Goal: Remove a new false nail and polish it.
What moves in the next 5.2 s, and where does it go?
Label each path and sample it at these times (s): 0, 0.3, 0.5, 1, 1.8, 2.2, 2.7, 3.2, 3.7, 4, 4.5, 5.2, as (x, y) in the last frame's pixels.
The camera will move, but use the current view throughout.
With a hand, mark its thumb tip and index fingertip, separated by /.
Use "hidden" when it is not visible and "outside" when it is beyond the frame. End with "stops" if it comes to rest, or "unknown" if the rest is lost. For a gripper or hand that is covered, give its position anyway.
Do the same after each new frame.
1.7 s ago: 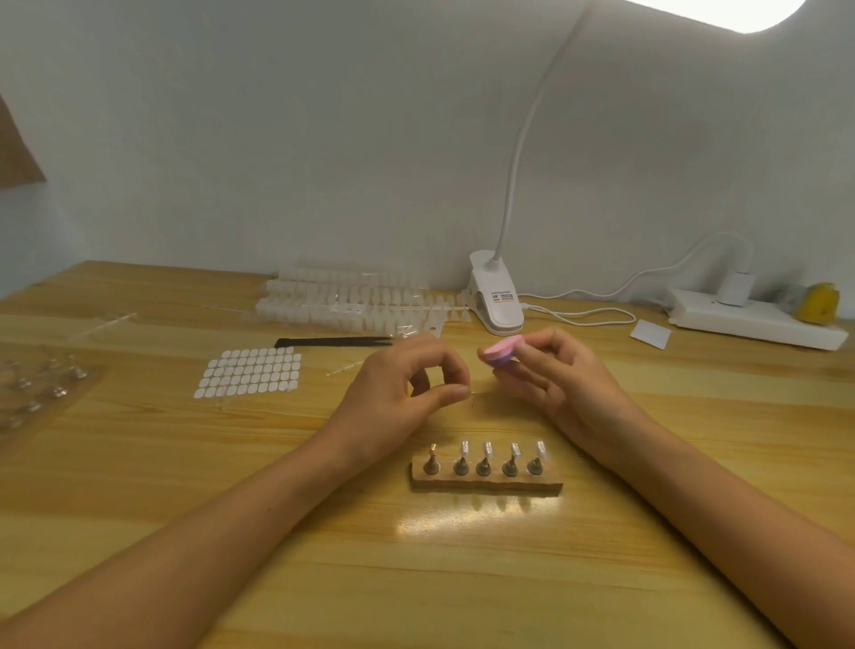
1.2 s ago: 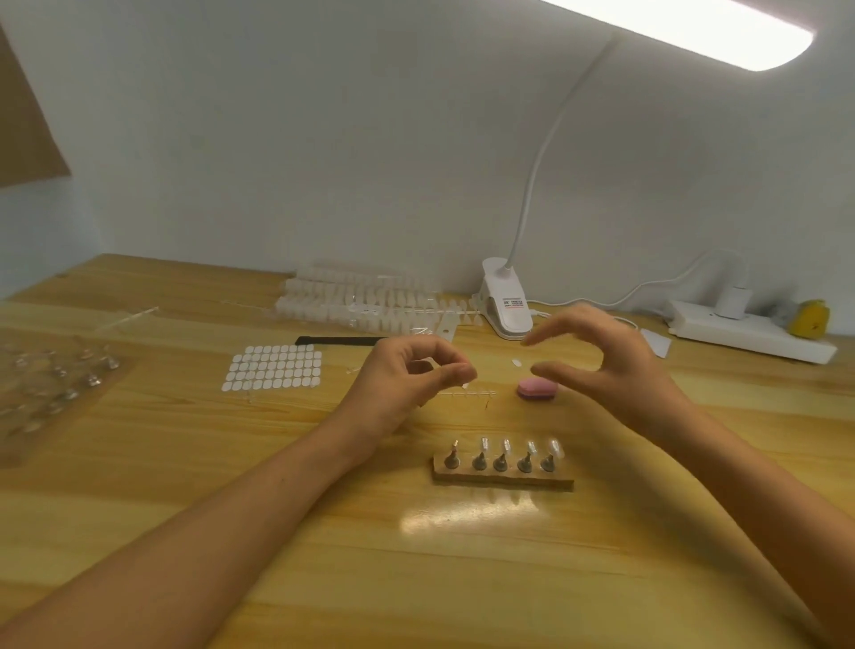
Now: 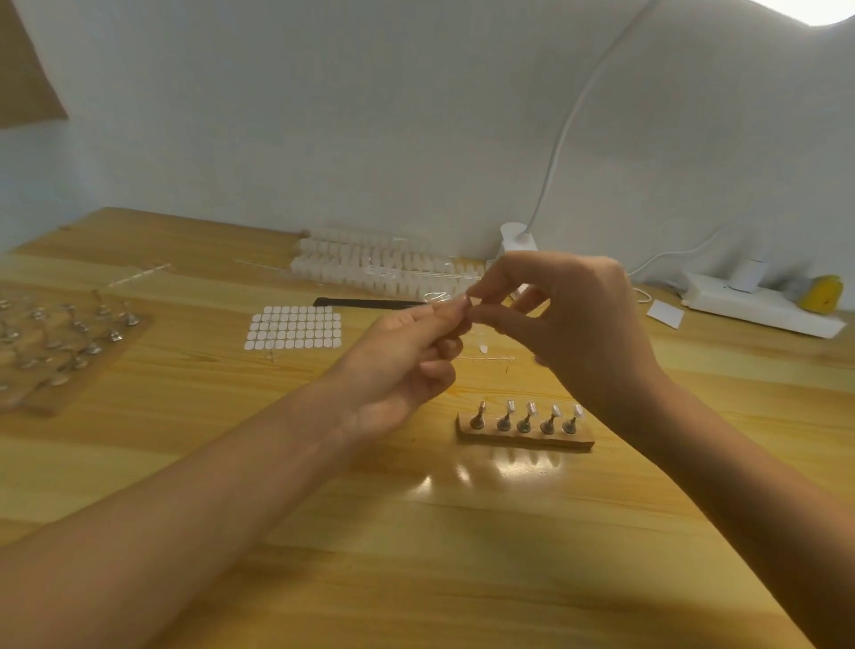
wooden five-peg nail stand: (525, 432) (525, 432) (525, 432) (525, 432) (531, 431) (687, 429) outside outside outside outside outside hidden
clear false nail: (469, 304) (481, 341) (483, 404) (480, 406) (479, 410) (635, 403) hidden hidden hidden hidden hidden hidden
left hand: (470, 306)/(482, 315) (479, 352)/(485, 342) (484, 429)/(488, 410) (494, 418)/(473, 413) (489, 426)/(481, 407) (599, 446)/(606, 410) (798, 406)/(805, 399) (793, 402)/(813, 398) (794, 398)/(813, 399) (793, 400)/(814, 399) (791, 397)/(807, 398) (208, 415)/(226, 364)
right hand: (465, 303)/(473, 295) (480, 338)/(480, 327) (482, 409)/(487, 396) (478, 415)/(485, 403) (543, 451)/(533, 405) (705, 450)/(711, 430) outside outside outside outside outside (259, 362)/(234, 329)

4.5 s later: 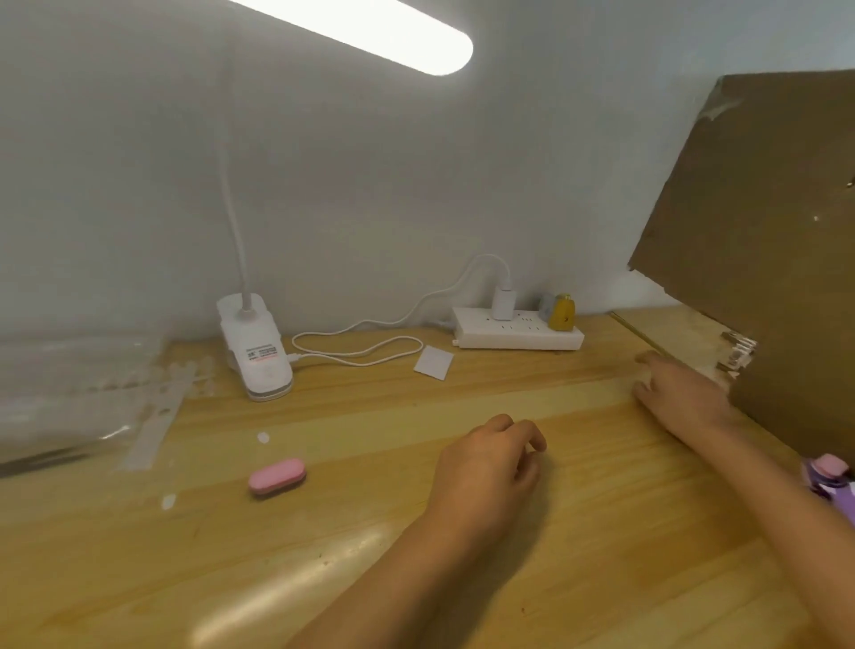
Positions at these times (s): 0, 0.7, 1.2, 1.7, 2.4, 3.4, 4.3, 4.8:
wooden five-peg nail stand: hidden hidden outside outside (192, 630) stops
clear strip of false nails: hidden hidden hidden hidden hidden (177, 485) outside outside
left hand: (529, 449)/(544, 441) outside unknown
right hand: (637, 380)/(638, 365) outside outside outside/(107, 645) (126, 485)/(138, 440) (210, 466)/(216, 461) (156, 482)/(162, 475) (264, 496)/(253, 474)

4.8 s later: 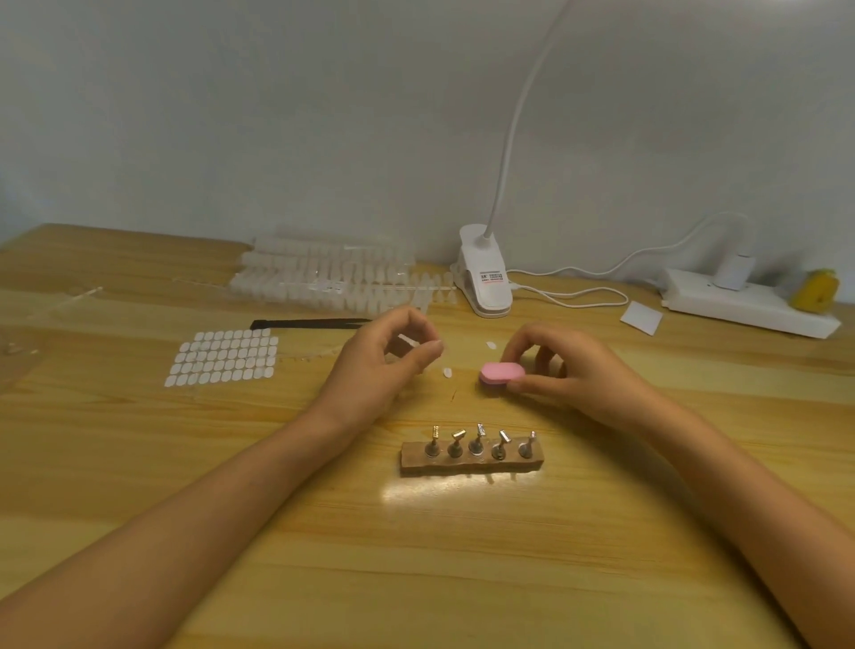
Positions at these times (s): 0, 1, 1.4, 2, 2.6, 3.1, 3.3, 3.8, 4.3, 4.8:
pink nail buffer: (502, 373) (479, 346) (468, 355) (460, 378) (476, 349) (466, 371) (475, 352) (470, 359) (459, 382) (478, 344)
clear false nail: (440, 349) (450, 367) (448, 364) (447, 367) (450, 368) stops
left hand: (440, 341)/(438, 342) (448, 356)/(445, 357) (447, 359)/(447, 361) (449, 358)/(446, 359) (447, 360)/(447, 360) (447, 358)/(445, 360) (447, 360)/(447, 360) (449, 361)/(449, 363) (447, 358)/(447, 360) (450, 365)/(453, 366)
right hand: (504, 388)/(502, 367) (475, 354)/(469, 343) (471, 356)/(465, 348) (465, 367)/(457, 358) (475, 353)/(466, 349) (467, 367)/(460, 361) (475, 355)/(465, 350) (473, 356)/(463, 349) (463, 375)/(457, 364) (479, 348)/(468, 343)

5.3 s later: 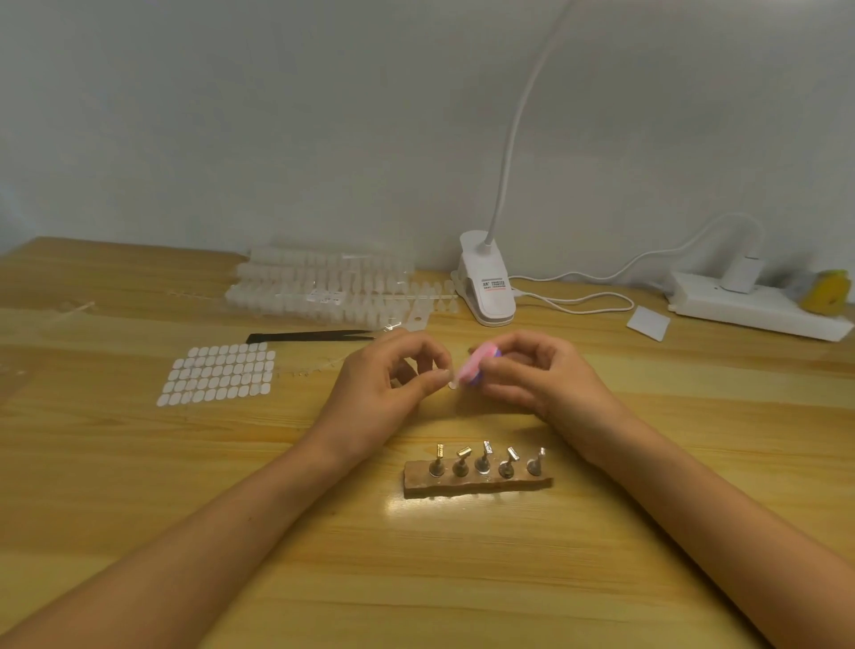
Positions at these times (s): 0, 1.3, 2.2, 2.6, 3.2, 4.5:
pink nail buffer: (477, 363) (467, 394) (477, 365) (476, 368) (466, 382) (486, 392)
left hand: (450, 372)/(451, 374) (451, 376)/(451, 378) (451, 372)/(452, 374) (453, 375)/(454, 378) (451, 374)/(452, 376) (456, 391)/(452, 407)
right hand: (479, 367)/(471, 358) (469, 385)/(459, 377) (481, 373)/(469, 359) (479, 377)/(467, 361) (472, 383)/(460, 367) (450, 410)/(442, 380)

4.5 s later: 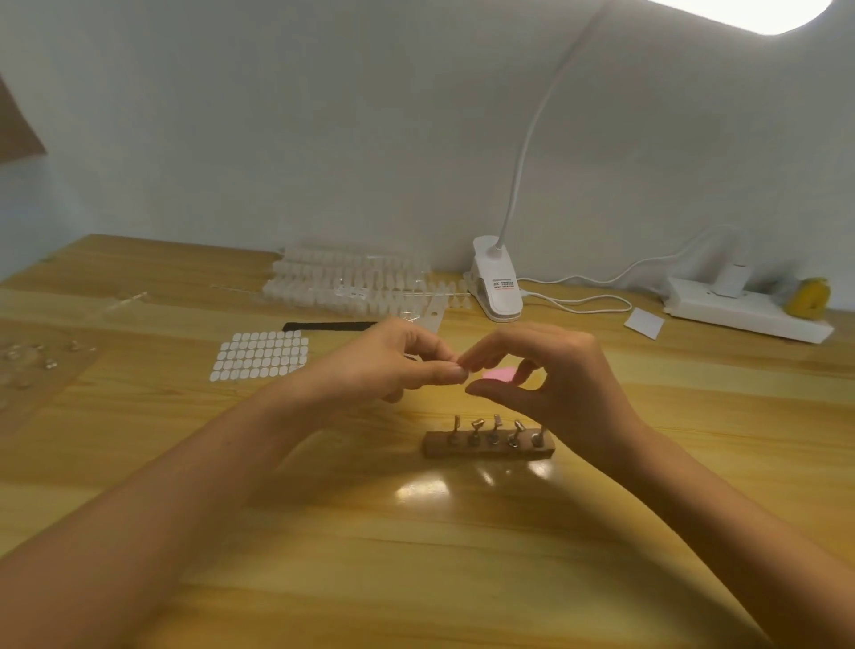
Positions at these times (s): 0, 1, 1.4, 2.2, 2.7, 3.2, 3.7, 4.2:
pink nail buffer: (500, 375) (500, 375) (500, 375) (500, 366) (521, 362) stops
clear false nail: (464, 372) (455, 420) stops
clear strip of false nails: (345, 351) (345, 351) (345, 351) (432, 345) (453, 357) (477, 366) (490, 372) (479, 375)
left hand: (472, 369)/(470, 382) (466, 436)/(450, 430) (466, 437)/(452, 431) (445, 350)/(445, 332) (459, 369)/(456, 330) (476, 355)/(471, 347) (475, 363)/(466, 356) (475, 352)/(472, 358)
right hand: (469, 383)/(461, 359) (456, 430)/(452, 411) (453, 436)/(451, 416) (491, 374)/(490, 361) (491, 362)/(488, 348) (484, 375)/(484, 366) (492, 373)/(493, 367) (485, 377)/(485, 373)

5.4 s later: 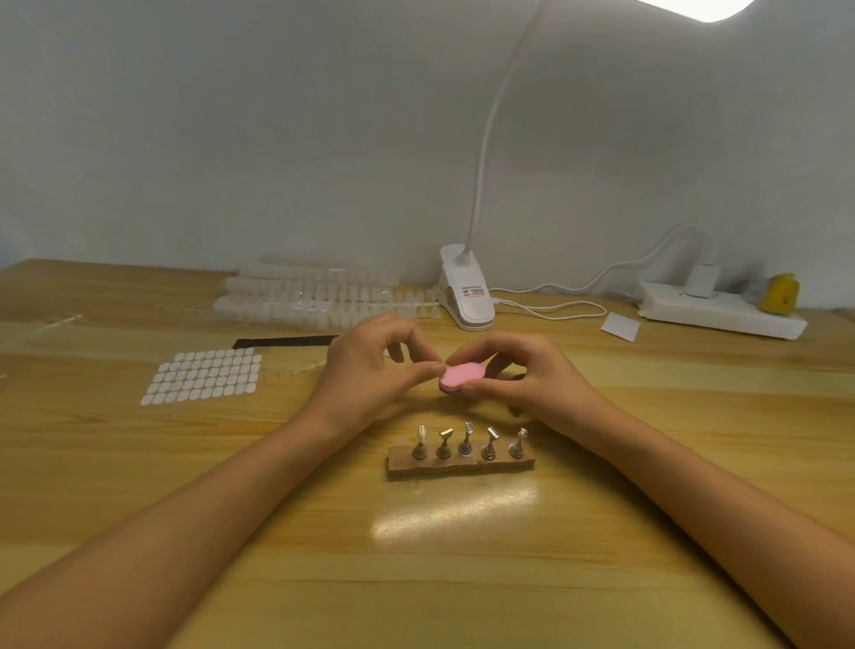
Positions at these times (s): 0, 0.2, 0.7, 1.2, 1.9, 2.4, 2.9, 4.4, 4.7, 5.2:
pink nail buffer: (462, 376) (467, 364) (465, 376) (479, 349) (472, 354) (460, 381) (459, 376) (471, 358) stops
left hand: (444, 365)/(433, 363) (442, 350)/(439, 353) (454, 365)/(449, 366) (460, 367)/(458, 365) (449, 362)/(449, 363) stops
right hand: (457, 384)/(452, 361) (464, 373)/(464, 352) (464, 375)/(461, 357) (479, 353)/(475, 344) (471, 359)/(469, 351) (468, 373)/(465, 361) (464, 369)/(463, 361) (476, 358)/(470, 349) stops

